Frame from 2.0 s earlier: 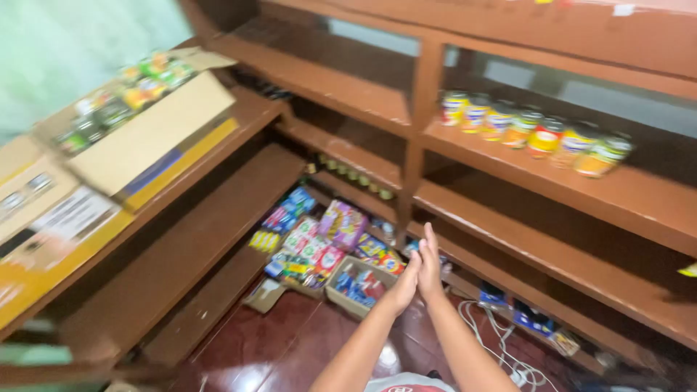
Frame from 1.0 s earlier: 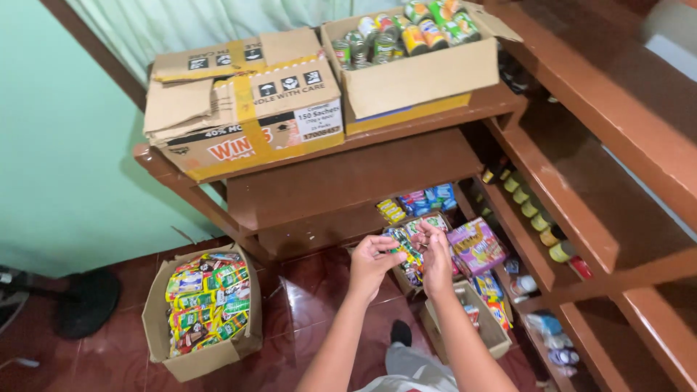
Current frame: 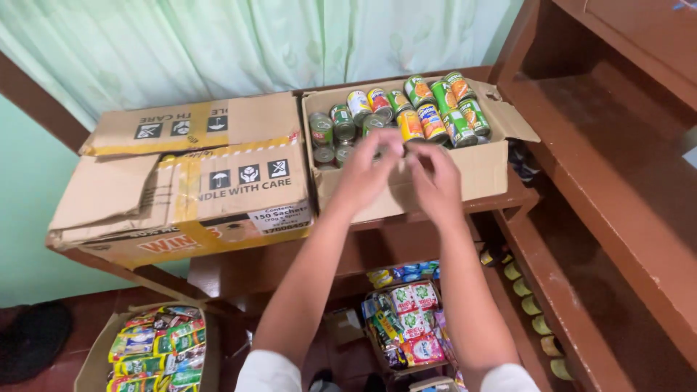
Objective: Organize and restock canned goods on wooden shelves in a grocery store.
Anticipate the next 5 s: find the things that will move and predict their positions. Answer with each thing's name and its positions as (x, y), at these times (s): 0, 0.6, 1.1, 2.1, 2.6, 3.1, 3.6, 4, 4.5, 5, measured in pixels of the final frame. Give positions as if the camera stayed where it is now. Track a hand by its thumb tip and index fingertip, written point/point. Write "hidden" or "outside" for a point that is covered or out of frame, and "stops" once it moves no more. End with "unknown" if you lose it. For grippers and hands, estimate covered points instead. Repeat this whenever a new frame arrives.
yellow Argentina meat loaf can: (411, 126) (405, 126) (398, 120) (385, 109) (394, 113) (366, 102) (371, 104) stops
yellow Argentina can with pink meat picture: (432, 122) (429, 115) (416, 126) (432, 104) (419, 109) (427, 103) (435, 111) (446, 120) stops
left hand: (397, 146)/(397, 137) (380, 129)/(383, 110) (396, 107)/(402, 119) (392, 113)/(381, 109) (395, 112)/(394, 104) (375, 106)/(359, 99) (379, 107)/(362, 100) stops
right hand: (407, 159)/(408, 146) (405, 117)/(422, 111) (428, 104)/(426, 98) (425, 106)/(434, 97) (428, 96)/(419, 94) (426, 92)/(442, 89) (423, 117)/(448, 87) (403, 136)/(400, 130) (403, 126)/(400, 126) (405, 133)/(404, 127)

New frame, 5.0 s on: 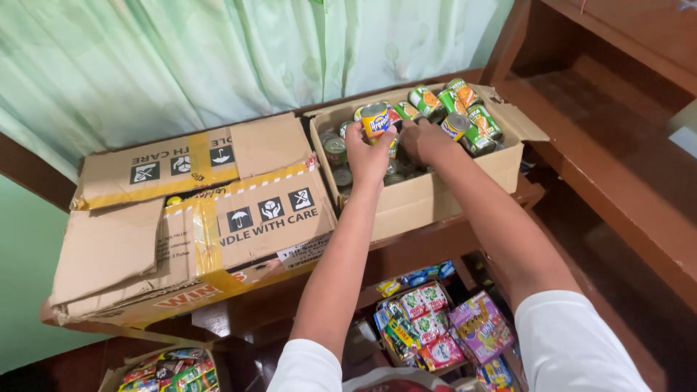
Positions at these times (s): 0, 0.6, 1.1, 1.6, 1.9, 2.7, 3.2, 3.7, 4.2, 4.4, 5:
yellow Argentina meat loaf can: (377, 122) (377, 126) (369, 129) (372, 134) (373, 133) (373, 130) (372, 132) (388, 144) (390, 145) (392, 146) (434, 234)
tall yellow Argentina sausage can: hidden hidden hidden hidden hidden hidden (413, 130) (415, 148) (418, 146) (418, 148) (487, 243)
left hand: (393, 128)/(371, 122) (394, 132)/(373, 126) (385, 132)/(366, 130) (388, 136)/(367, 131) (388, 135)/(369, 131) (390, 136)/(369, 133) (387, 135)/(370, 133) (387, 139)/(390, 139) (392, 135)/(392, 139) (393, 131)/(396, 136) (423, 217)/(446, 211)
right hand: (413, 148)/(411, 142) (408, 158)/(401, 133) (400, 154)/(411, 131) (399, 161)/(415, 138) (399, 159)/(406, 139) (395, 158)/(406, 140) (411, 124)/(418, 98) (415, 118)/(406, 122) (437, 108)/(410, 118) (434, 115)/(417, 118) (533, 228)/(500, 203)

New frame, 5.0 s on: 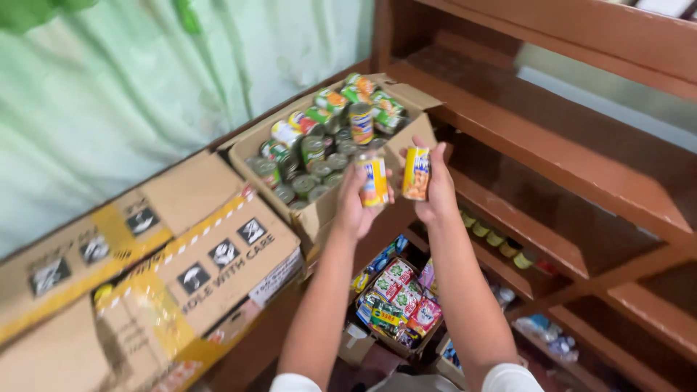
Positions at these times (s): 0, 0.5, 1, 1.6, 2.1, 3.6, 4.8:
yellow Argentina meat loaf can: (372, 180) (514, 280) outside outside outside outside outside
tall yellow Argentina sausage can: (416, 173) (540, 290) outside outside outside outside outside
left hand: (359, 169)/(375, 158) (506, 262)/(517, 257) outside outside outside outside outside
right hand: (444, 146)/(415, 138) (612, 291)/(572, 263) outside outside outside outside outside

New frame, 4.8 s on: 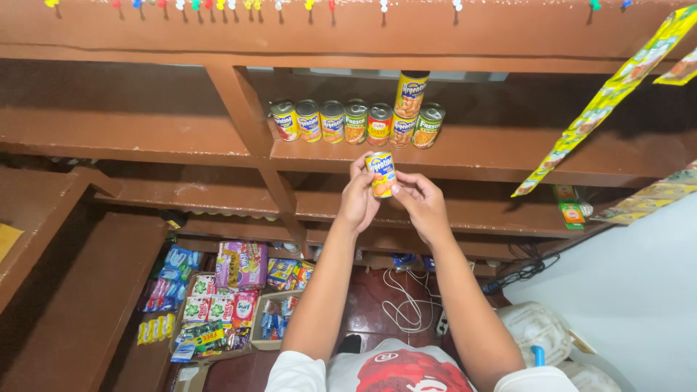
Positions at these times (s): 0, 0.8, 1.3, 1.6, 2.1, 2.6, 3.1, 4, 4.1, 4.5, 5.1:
yellow Argentina meat loaf can: (381, 174) (325, 131) (312, 78) (312, 81) (313, 79) (312, 87) stops
left hand: (372, 174)/(373, 153) (314, 153)/(313, 133) (290, 89)/(290, 85) (288, 96)/(288, 71) (290, 99)/(285, 70) (293, 99)/(285, 85) (287, 105)/(279, 76) (310, 239)/(331, 224) (317, 258)/(330, 243) (307, 280)/(308, 278) (263, 343)/(265, 303)
right hand: (395, 189)/(394, 175) (315, 150)/(328, 124) (293, 99)/(308, 83) (294, 100)/(314, 76) (302, 106)/(319, 72) (300, 105)/(315, 74) (299, 108)/(318, 63) (348, 208)/(335, 194) (356, 218)/(334, 210) (323, 294)/(323, 260) (263, 312)/(243, 298)

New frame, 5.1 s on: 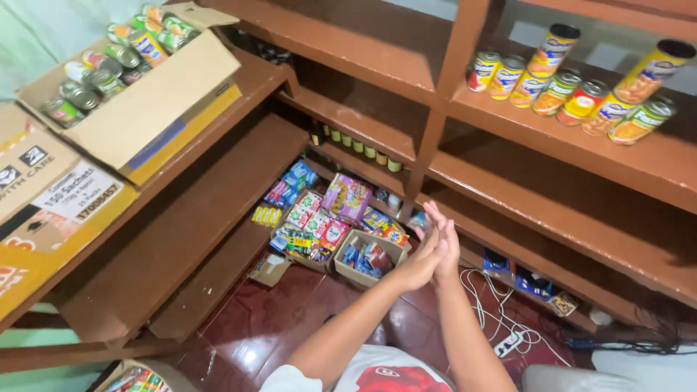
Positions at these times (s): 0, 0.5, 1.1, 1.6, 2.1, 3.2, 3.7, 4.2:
yellow Argentina can with pink meat picture: (148, 48) (148, 48) (148, 48) (148, 48) (153, 39) (144, 10) (198, 60) (308, 124)
left hand: (445, 239)/(442, 214) (279, 205)/(282, 189) (142, 191)/(167, 162) (141, 81)/(148, 82) (131, 31)/(119, 16) (127, 18)/outside (168, 68)/(169, 53) (274, 119)/(286, 118)
right hand: (451, 217)/(428, 201) (287, 211)/(278, 195) (177, 166)/(160, 158) (165, 72)/(167, 59) outside outside (170, 30)/(178, 23) (296, 100)/(305, 92)

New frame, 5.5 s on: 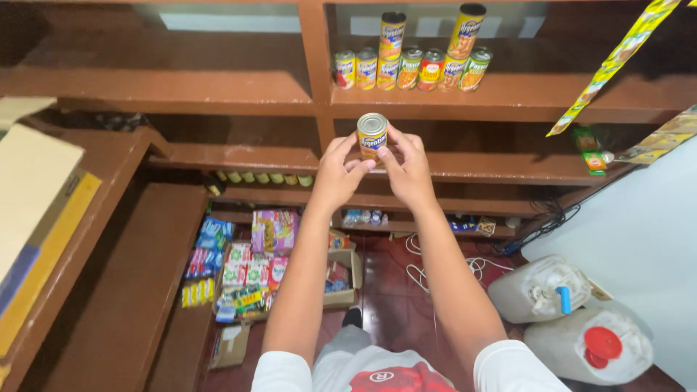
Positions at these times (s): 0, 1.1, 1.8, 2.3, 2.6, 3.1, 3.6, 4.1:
yellow Argentina can with pink meat picture: (372, 137) (368, 43) stops
left hand: (371, 163)/(362, 131) (365, 53)/(357, 34) (371, 53)/(364, 38) (367, 63)/(355, 32) (395, 110)/(390, 98) (434, 154)/(430, 144) (455, 197)/(457, 192) (358, 232)/(346, 223)
right hand: (381, 150)/(386, 124) (383, 100)/(379, 89) (384, 105)/(380, 98) (386, 102)/(382, 95) (406, 108)/(393, 97) (446, 148)/(433, 136) (458, 181)/(444, 175) (377, 208)/(364, 201)

